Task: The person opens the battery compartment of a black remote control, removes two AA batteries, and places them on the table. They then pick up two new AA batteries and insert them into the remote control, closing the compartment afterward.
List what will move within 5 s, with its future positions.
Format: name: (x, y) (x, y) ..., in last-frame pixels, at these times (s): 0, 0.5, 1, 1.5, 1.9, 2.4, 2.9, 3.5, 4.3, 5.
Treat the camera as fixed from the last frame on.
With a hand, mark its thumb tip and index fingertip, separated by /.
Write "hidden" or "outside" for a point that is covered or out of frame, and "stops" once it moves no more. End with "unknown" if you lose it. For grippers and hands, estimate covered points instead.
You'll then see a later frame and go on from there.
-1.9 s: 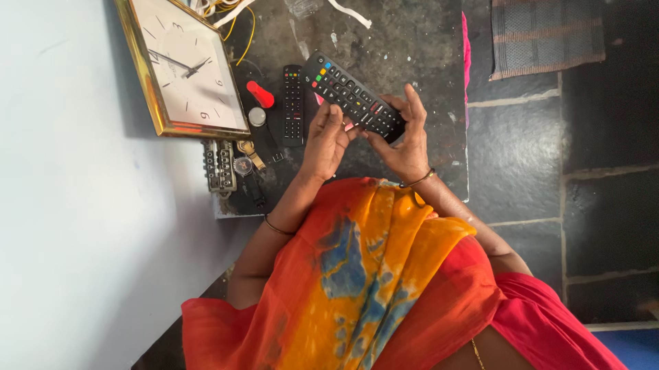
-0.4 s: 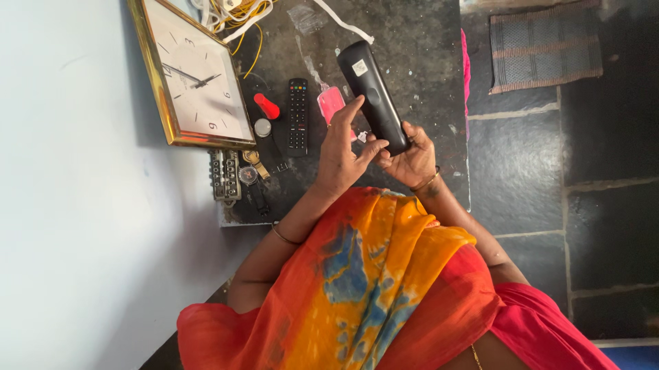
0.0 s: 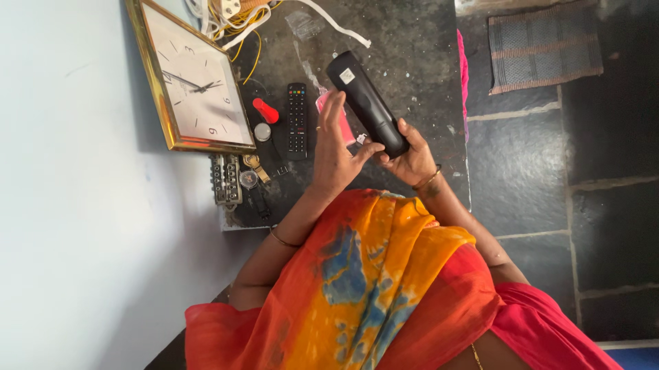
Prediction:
large black remote control with white sticker: (368, 104) (385, 110) (380, 113) (369, 118) (368, 110) (389, 117) (377, 120) (371, 122) (362, 121) (350, 113)
left hand: (383, 145)/(338, 96) (376, 146)/(332, 92) (372, 136)/(321, 84) (368, 131)/(353, 89) (355, 121)/(347, 104) (375, 141)/(380, 136) (365, 139)/(369, 134) (358, 142)/(357, 133) (350, 139)/(352, 131) (344, 133)/(342, 124)
right hand: (406, 119)/(375, 121) (425, 114)/(392, 123) (420, 116)/(385, 124) (433, 103)/(370, 119) (422, 100)/(401, 105) (429, 77)/(402, 82) (410, 90)/(391, 86) (407, 97)/(383, 94) (402, 98)/(380, 76) (393, 110)/(373, 93)

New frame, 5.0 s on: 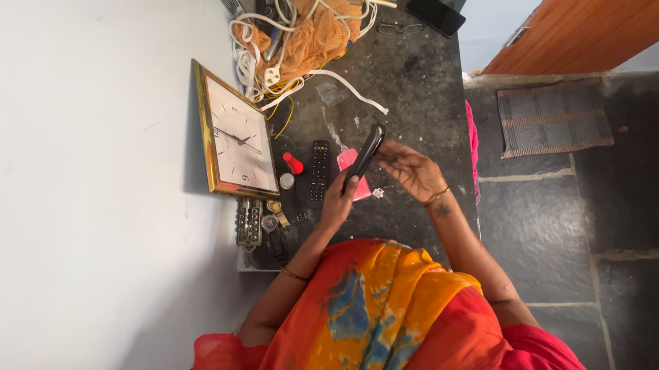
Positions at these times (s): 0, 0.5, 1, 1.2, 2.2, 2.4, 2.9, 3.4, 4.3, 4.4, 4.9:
large black remote control with white sticker: (364, 159) (363, 158) (353, 153) (350, 149) (353, 150) (354, 150) (362, 154) (369, 156) stops
small black battery cover: hidden (374, 152) (390, 159) (394, 162) (394, 162) (393, 162) (385, 165) hidden hidden hidden hidden
left hand: (357, 177)/(356, 168) (359, 177)/(356, 170) (344, 169)/(352, 167) (340, 166)/(353, 164) (344, 171)/(358, 162) (344, 171)/(358, 163) (351, 173)/(363, 167) (357, 177)/(364, 165) stops
right hand: (402, 158)/(384, 143) (386, 160)/(380, 152) (395, 159)/(397, 154) (397, 160)/(400, 156) (390, 162)/(395, 158) (389, 162)/(396, 157) (393, 140)/(388, 127) (388, 140)/(380, 125) (389, 143)/(382, 132) stops

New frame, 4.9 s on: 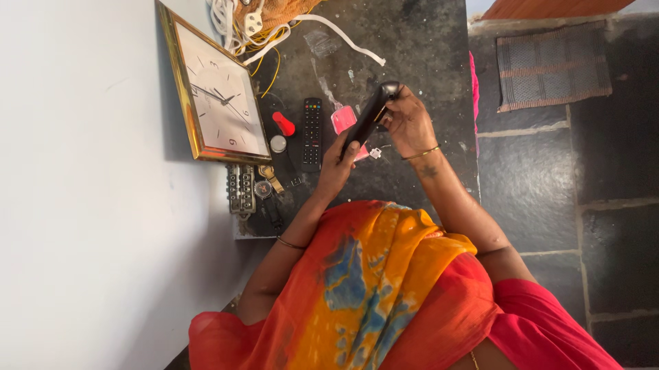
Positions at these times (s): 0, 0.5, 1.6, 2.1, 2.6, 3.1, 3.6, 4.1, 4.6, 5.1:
left hand: (356, 144)/(357, 128) (356, 142)/(358, 127) (355, 142)/(359, 127) (357, 143)/(359, 128) (358, 144)/(360, 130) (359, 143)/(360, 129) (356, 142)/(377, 139) (374, 128)/(362, 99) (374, 120)/(369, 95) (379, 123)/(371, 92)
right hand: (392, 104)/(386, 92) (393, 102)/(384, 90) (388, 102)/(379, 90) (391, 102)/(385, 91) (395, 106)/(390, 95) (387, 112)/(385, 92) (395, 104)/(356, 108) (394, 111)/(369, 98) (392, 110)/(367, 94) (392, 111)/(370, 91)

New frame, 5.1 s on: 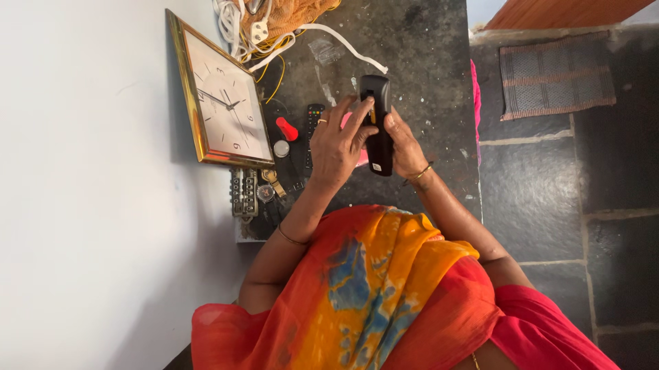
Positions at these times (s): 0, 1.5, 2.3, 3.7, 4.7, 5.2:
large black remote control with white sticker: (378, 125) (380, 123) (376, 133) (378, 137) (382, 140) (384, 148)
left hand: (379, 129)/(370, 98) (385, 143)/(367, 100) (384, 154)/(360, 111) (384, 156)/(361, 113) (386, 158)/(367, 115) (387, 164)/(365, 121)
right hand: (391, 116)/(370, 97) (392, 115)/(369, 102) (384, 126)/(364, 114) (387, 126)/(366, 117) (388, 129)/(369, 120) (390, 137)/(373, 121)

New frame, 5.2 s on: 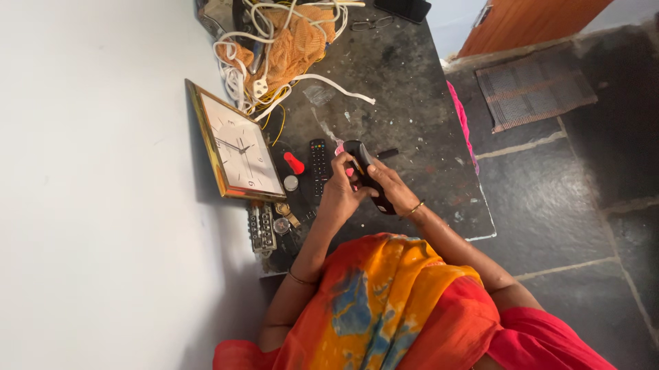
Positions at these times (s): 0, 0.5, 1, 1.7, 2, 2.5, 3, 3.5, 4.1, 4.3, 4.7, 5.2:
large black remote control with white sticker: (370, 178) (382, 181) (401, 149) (405, 124) (416, 124) (470, 101) (472, 120) (444, 128) (401, 112) (389, 115) (382, 134) (382, 130)
left hand: (376, 191)/(348, 157) (389, 193)/(361, 160) (406, 163)/(386, 131) (410, 139)/(395, 107) (407, 141)/(395, 127) (386, 161)/(376, 152) (412, 176)/(401, 167) (399, 166)/(399, 159) (377, 144)/(374, 139) (373, 146)/(370, 143) (381, 129)/(366, 122) (392, 133)/(375, 119)
right hand: (371, 167)/(357, 156) (383, 171)/(369, 158) (403, 139)/(387, 134) (414, 113)/(402, 110) (426, 114)/(408, 110) (492, 90)/(466, 79) (490, 108)/(461, 104) (455, 113)/(427, 113) (411, 93)/(391, 103) (398, 101)/(384, 105) (386, 128)/(371, 122) (390, 121)/(372, 114)

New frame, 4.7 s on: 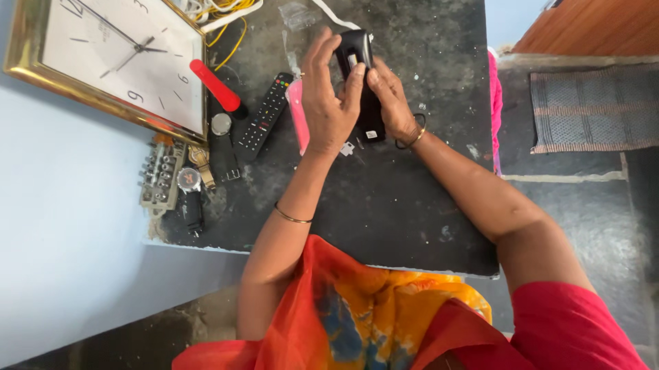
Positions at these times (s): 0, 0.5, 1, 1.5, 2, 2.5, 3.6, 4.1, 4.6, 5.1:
large black remote control with white sticker: (364, 86) (365, 78) (367, 81) (369, 80) (363, 100) (363, 88) (365, 84) (363, 87) (362, 87) (366, 81)
left hand: (360, 66)/(335, 41) (377, 80)/(352, 43) (369, 77)/(356, 52) (368, 75)/(355, 51) (359, 231)/(350, 217) (365, 71)/(346, 47) (364, 79)/(353, 57) (362, 78)/(346, 66) (363, 78)/(343, 69) (367, 78)/(353, 56)
right hand: (372, 73)/(354, 65) (381, 62)/(359, 49) (380, 70)/(361, 51) (379, 68)/(364, 51) (375, 78)/(356, 79) (368, 73)/(357, 75) (377, 77)/(359, 58) (368, 82)/(354, 68) (368, 80)/(353, 68) (375, 75)/(359, 57)

